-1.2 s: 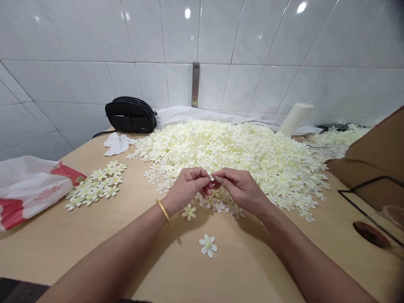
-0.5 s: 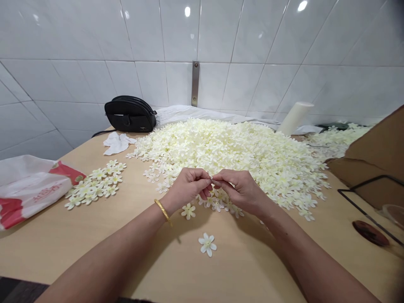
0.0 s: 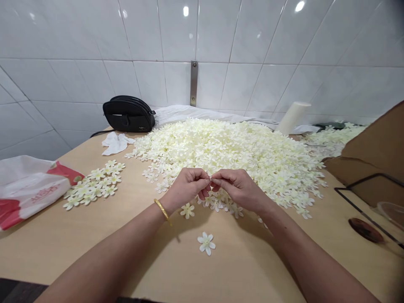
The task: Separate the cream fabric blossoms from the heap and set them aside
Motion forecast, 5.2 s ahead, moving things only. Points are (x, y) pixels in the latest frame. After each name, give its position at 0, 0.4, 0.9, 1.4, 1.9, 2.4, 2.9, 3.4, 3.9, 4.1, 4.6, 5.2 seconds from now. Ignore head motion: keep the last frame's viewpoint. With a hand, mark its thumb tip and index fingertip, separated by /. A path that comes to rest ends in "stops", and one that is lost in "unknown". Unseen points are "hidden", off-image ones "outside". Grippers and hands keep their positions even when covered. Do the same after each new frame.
cream fabric blossom: (210, 180) (211, 179) (211, 179) (211, 179) (211, 180) (211, 176) (211, 176) (210, 177) (202, 175) (195, 173) hidden hidden
whitish six-petal fabric blossom: (206, 243) (206, 243) (206, 243) (206, 243) (206, 243) (206, 243) (206, 243) (206, 243) (206, 243) (206, 243) (206, 243) (213, 250)
left hand: (214, 182)/(212, 188) (213, 181)/(213, 186) (213, 182)/(213, 188) (214, 181)/(212, 186) (215, 183)/(212, 187) (212, 178)/(211, 183) (213, 177)/(211, 182) (210, 181)/(208, 186) (204, 177)/(199, 181) (196, 176)/(193, 179) (189, 173)/(186, 174) (217, 252)/(215, 253)
right hand: (216, 182)/(211, 190) (216, 180)/(210, 187) (217, 181)/(209, 186) (218, 180)/(212, 186) (217, 181)/(210, 186) (217, 177)/(210, 185) (217, 179)/(207, 183) (216, 176)/(213, 184) (232, 162)/(228, 168) (229, 168)/(224, 171) (218, 177)/(216, 181) (225, 172)/(222, 176)

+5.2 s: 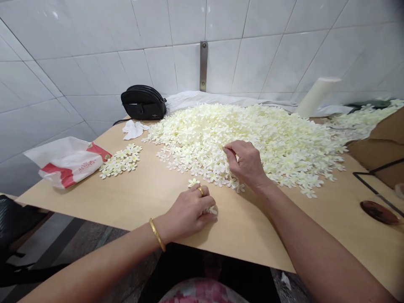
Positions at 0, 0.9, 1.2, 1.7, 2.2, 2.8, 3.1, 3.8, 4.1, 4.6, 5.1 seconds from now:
whitish six-petal fabric blossom: (212, 210) (211, 155) (213, 153) (210, 155) (210, 157) (210, 157) (209, 155) (197, 150) (195, 150) (213, 153) (208, 155)
left hand: (215, 212)/(214, 213) (219, 160)/(214, 148) (216, 156)/(214, 157) (212, 154)/(210, 161) (213, 157)/(213, 163) (211, 159)/(213, 163) (210, 158)/(211, 163) (194, 154)/(197, 157) (190, 154)/(191, 158) (216, 153)/(217, 155) (211, 152)/(211, 157)
right hand: (227, 151)/(225, 155) (217, 154)/(214, 158) (219, 151)/(218, 155) (217, 156)/(209, 155) (216, 158)/(208, 161) (215, 158)/(206, 160) (214, 157)/(206, 162) (231, 144)/(226, 149) (226, 147)/(221, 152) (219, 151)/(212, 154) (215, 157)/(206, 157)

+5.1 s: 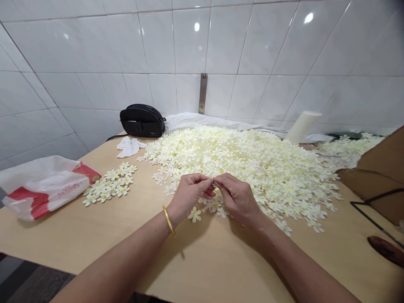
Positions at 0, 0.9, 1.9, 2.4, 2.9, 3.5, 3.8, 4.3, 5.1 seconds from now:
whitish six-petal fabric blossom: (213, 184) (212, 187) (189, 174) hidden hidden hidden hidden hidden hidden
yellowish cream fabric blossom: (194, 215) (194, 215) (194, 215) (194, 215) (198, 221) (211, 254) (210, 254) (211, 257) (210, 238)
left hand: (216, 181)/(215, 186) (214, 184)/(214, 189) (187, 173)/(187, 176) (185, 180)/(180, 183) (201, 227)/(197, 227) (202, 274)/(209, 270) (200, 276)/(207, 274) (201, 266)/(206, 273) (210, 222)/(206, 231)
right hand: (220, 185)/(210, 186) (218, 187)/(209, 190) (233, 174)/(229, 175) (213, 192)/(208, 192) (217, 187)/(213, 187) (224, 266)/(210, 254) (227, 282)/(208, 258) (223, 271)/(210, 262) (218, 244)/(219, 249)

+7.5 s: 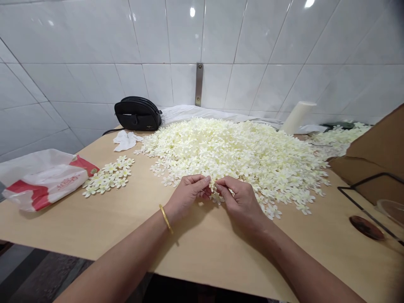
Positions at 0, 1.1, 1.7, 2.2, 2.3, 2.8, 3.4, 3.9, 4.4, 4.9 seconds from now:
right hand: (220, 186)/(215, 192) (230, 178)/(225, 181) (222, 189)/(214, 191) (221, 184)/(218, 191) (220, 184)/(217, 191) (222, 182)/(220, 189) (224, 188)/(216, 190) (221, 183)/(218, 189) stops

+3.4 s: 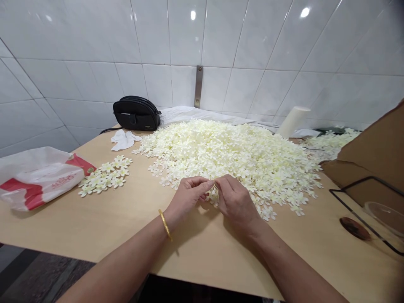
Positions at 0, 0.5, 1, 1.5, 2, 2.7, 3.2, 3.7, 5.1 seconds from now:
right hand: (222, 188)/(214, 191) (219, 184)/(216, 190) (219, 185)/(214, 191) (219, 184)/(216, 190) (217, 185)/(213, 190) (218, 186)/(208, 184) (218, 188)/(209, 192) (218, 189)/(211, 195) (226, 178)/(222, 183)

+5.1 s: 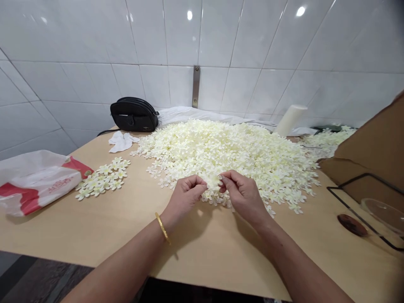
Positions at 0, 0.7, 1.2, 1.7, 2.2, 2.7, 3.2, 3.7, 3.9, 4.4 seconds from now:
yellowish cream fabric blossom: (210, 185) (206, 184) (199, 164) (215, 182) (214, 185) (214, 183) (220, 178) (219, 181) (218, 182) (212, 176)
left hand: (208, 186)/(208, 191) (204, 184)/(203, 189) (197, 165)/(195, 169) (217, 179)/(212, 170) (215, 182)/(212, 171) (211, 184)/(210, 175) (219, 179)/(216, 182) (219, 180)/(214, 183) (218, 180)/(214, 183) (211, 174)/(207, 179)
right hand: (225, 178)/(221, 184) (240, 172)/(236, 175) (230, 177)/(226, 179) (224, 182)/(216, 179) (223, 190)/(212, 191) (223, 182)/(220, 189) (225, 176)/(222, 177) (222, 176)/(220, 178) (221, 178)/(218, 179) (222, 183)/(213, 178)

